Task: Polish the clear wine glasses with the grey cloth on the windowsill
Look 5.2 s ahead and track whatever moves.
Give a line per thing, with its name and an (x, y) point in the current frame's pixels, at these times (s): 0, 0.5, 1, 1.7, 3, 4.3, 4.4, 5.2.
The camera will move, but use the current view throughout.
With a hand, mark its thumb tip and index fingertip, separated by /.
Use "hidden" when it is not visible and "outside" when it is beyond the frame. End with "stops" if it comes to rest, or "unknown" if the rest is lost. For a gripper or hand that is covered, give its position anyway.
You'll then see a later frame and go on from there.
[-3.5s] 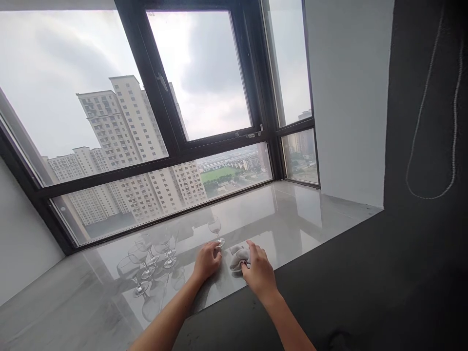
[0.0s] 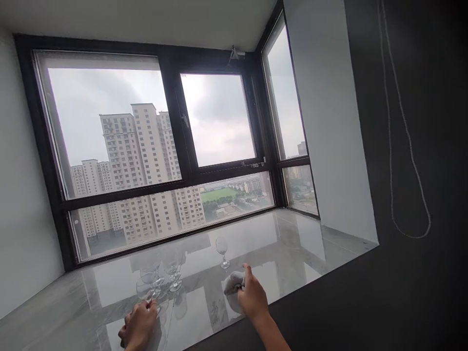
grey cloth: (233, 282) (221, 268) (238, 263) (258, 268) (248, 278) (246, 277) (246, 276) (242, 280)
clear wine glass: (146, 294) (148, 291) (152, 291) (228, 274) (228, 271) (231, 280) stops
left hand: (153, 300)/(152, 306) (153, 304)/(153, 304) (156, 302)/(157, 307) (217, 279)/(220, 283) (217, 280)/(219, 285) (219, 286)/(222, 286) stops
right hand: (243, 288)/(242, 265) (227, 274)/(230, 254) (242, 268)/(247, 256) (263, 263)/(265, 255) (254, 271)/(254, 266) (245, 270)/(247, 267) stops

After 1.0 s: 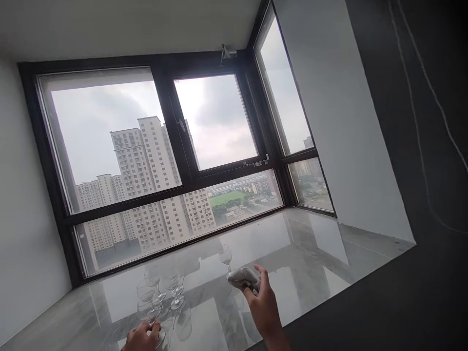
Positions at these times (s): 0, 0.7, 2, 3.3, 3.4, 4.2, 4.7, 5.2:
grey cloth: (243, 278) (267, 284) (256, 297) (253, 296) (252, 295) (248, 301) (240, 312) (239, 312)
clear wine glass: (148, 314) (232, 292) (233, 288) (236, 300) (236, 299) (235, 301) (230, 306) (229, 306)
left hand: (155, 326)/(157, 331) (221, 298)/(225, 303) (221, 299)/(223, 305) (224, 306)/(228, 306) (224, 306)/(227, 306) (222, 307)/(227, 305) (220, 303)/(226, 302) (220, 304)/(225, 303)
right hand: (247, 285)/(254, 269) (272, 278)/(275, 267) (262, 289)/(263, 281) (251, 288)/(255, 282) (251, 289)/(255, 282) (250, 291)/(252, 282) (244, 314)/(247, 282) (243, 315)/(245, 282)

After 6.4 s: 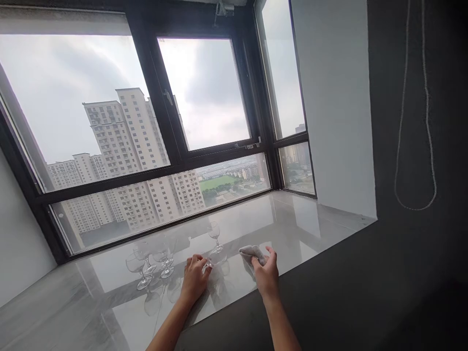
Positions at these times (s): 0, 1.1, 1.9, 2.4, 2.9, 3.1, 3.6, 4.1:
clear wine glass: (216, 261) (207, 249) (204, 249) (203, 249) (207, 249) (203, 248) stops
left hand: (208, 265)/(210, 261) (203, 263)/(206, 264) (202, 268)/(203, 261) (203, 268)/(204, 259) (203, 268)/(206, 262) (204, 267)/(206, 265) (203, 267)/(205, 267) (205, 266)/(207, 272)
right hand: (256, 254)/(266, 246) (254, 255)/(260, 249) (250, 260)/(255, 252) stops

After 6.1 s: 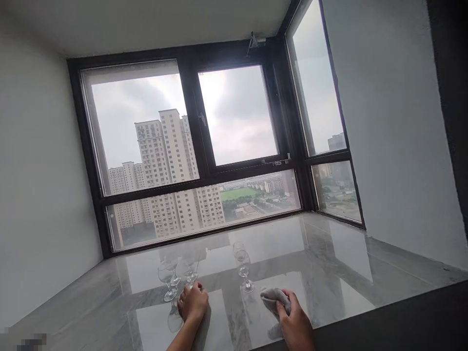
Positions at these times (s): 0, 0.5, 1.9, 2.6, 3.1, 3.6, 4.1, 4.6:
grey cloth: (275, 298) (274, 298) (274, 292) (284, 288) (275, 292) (269, 296) (268, 299) (259, 300)
clear wine glass: (186, 273) (184, 273) (207, 268) (228, 275) (235, 284) (234, 283) (237, 289) (240, 293)
left hand: (199, 289)/(199, 286) (200, 287)/(201, 285) (211, 282)/(207, 276) (220, 286)/(221, 284) (223, 289)/(226, 287) (222, 288)/(225, 286) (224, 289)/(227, 287) (225, 291)/(229, 288)
right hand: (280, 299)/(278, 293) (280, 299)/(278, 293) (281, 293)/(280, 288) (289, 284)/(289, 283) (286, 283)/(280, 281) (280, 286)/(277, 286) (277, 287)/(277, 288) (260, 290)/(259, 287)

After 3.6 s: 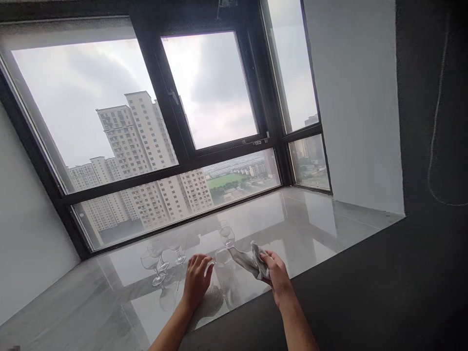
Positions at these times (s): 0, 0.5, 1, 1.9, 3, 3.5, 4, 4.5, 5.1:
grey cloth: (252, 261) (252, 264) (243, 266) (254, 258) (263, 256) (268, 256) stops
clear wine glass: (221, 257) (224, 262) (227, 264) (217, 251) (229, 257) (232, 254) (230, 255) (232, 258) (232, 258)
left hand: (210, 264)/(213, 261) (211, 265)/(215, 261) (212, 265)/(216, 263) (211, 263)/(213, 264) (235, 266)/(235, 272) (237, 265)/(238, 261) (236, 263)/(236, 262) (228, 266)/(229, 260) (163, 264)/(149, 265)
right hand: (261, 251)/(259, 252) (259, 252)/(259, 254) (243, 257)/(243, 256) (255, 252)/(258, 250) (268, 249)/(269, 248) (274, 248)/(275, 247) stops

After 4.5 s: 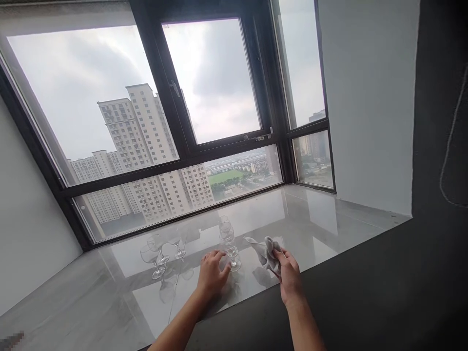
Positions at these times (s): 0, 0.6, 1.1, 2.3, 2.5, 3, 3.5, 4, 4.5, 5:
grey cloth: (267, 254) (267, 254) (267, 256) (245, 264) (242, 266) (230, 267) (224, 274) (225, 275) (250, 257) (255, 255)
clear wine glass: (151, 259) (150, 258) (191, 260) (220, 271) (220, 272) (218, 272) (215, 273) (214, 273) (191, 250) (196, 251)
left hand: (227, 261)/(228, 255) (163, 258)/(149, 258) (189, 268)/(189, 267) (209, 272)/(211, 268) (209, 273)/(211, 269) (209, 275)/(212, 277) (211, 276)/(213, 281) (207, 280)/(213, 276) (201, 263)/(201, 258) (201, 263)/(197, 268)
right hand: (273, 246)/(273, 246) (274, 248)/(275, 248) (273, 247)/(274, 248) (250, 252)/(250, 251) (247, 254)/(247, 253) (230, 256)/(232, 254) (228, 263)/(230, 264) (230, 265)/(231, 265) (252, 249)/(255, 247) (260, 247)/(263, 246)

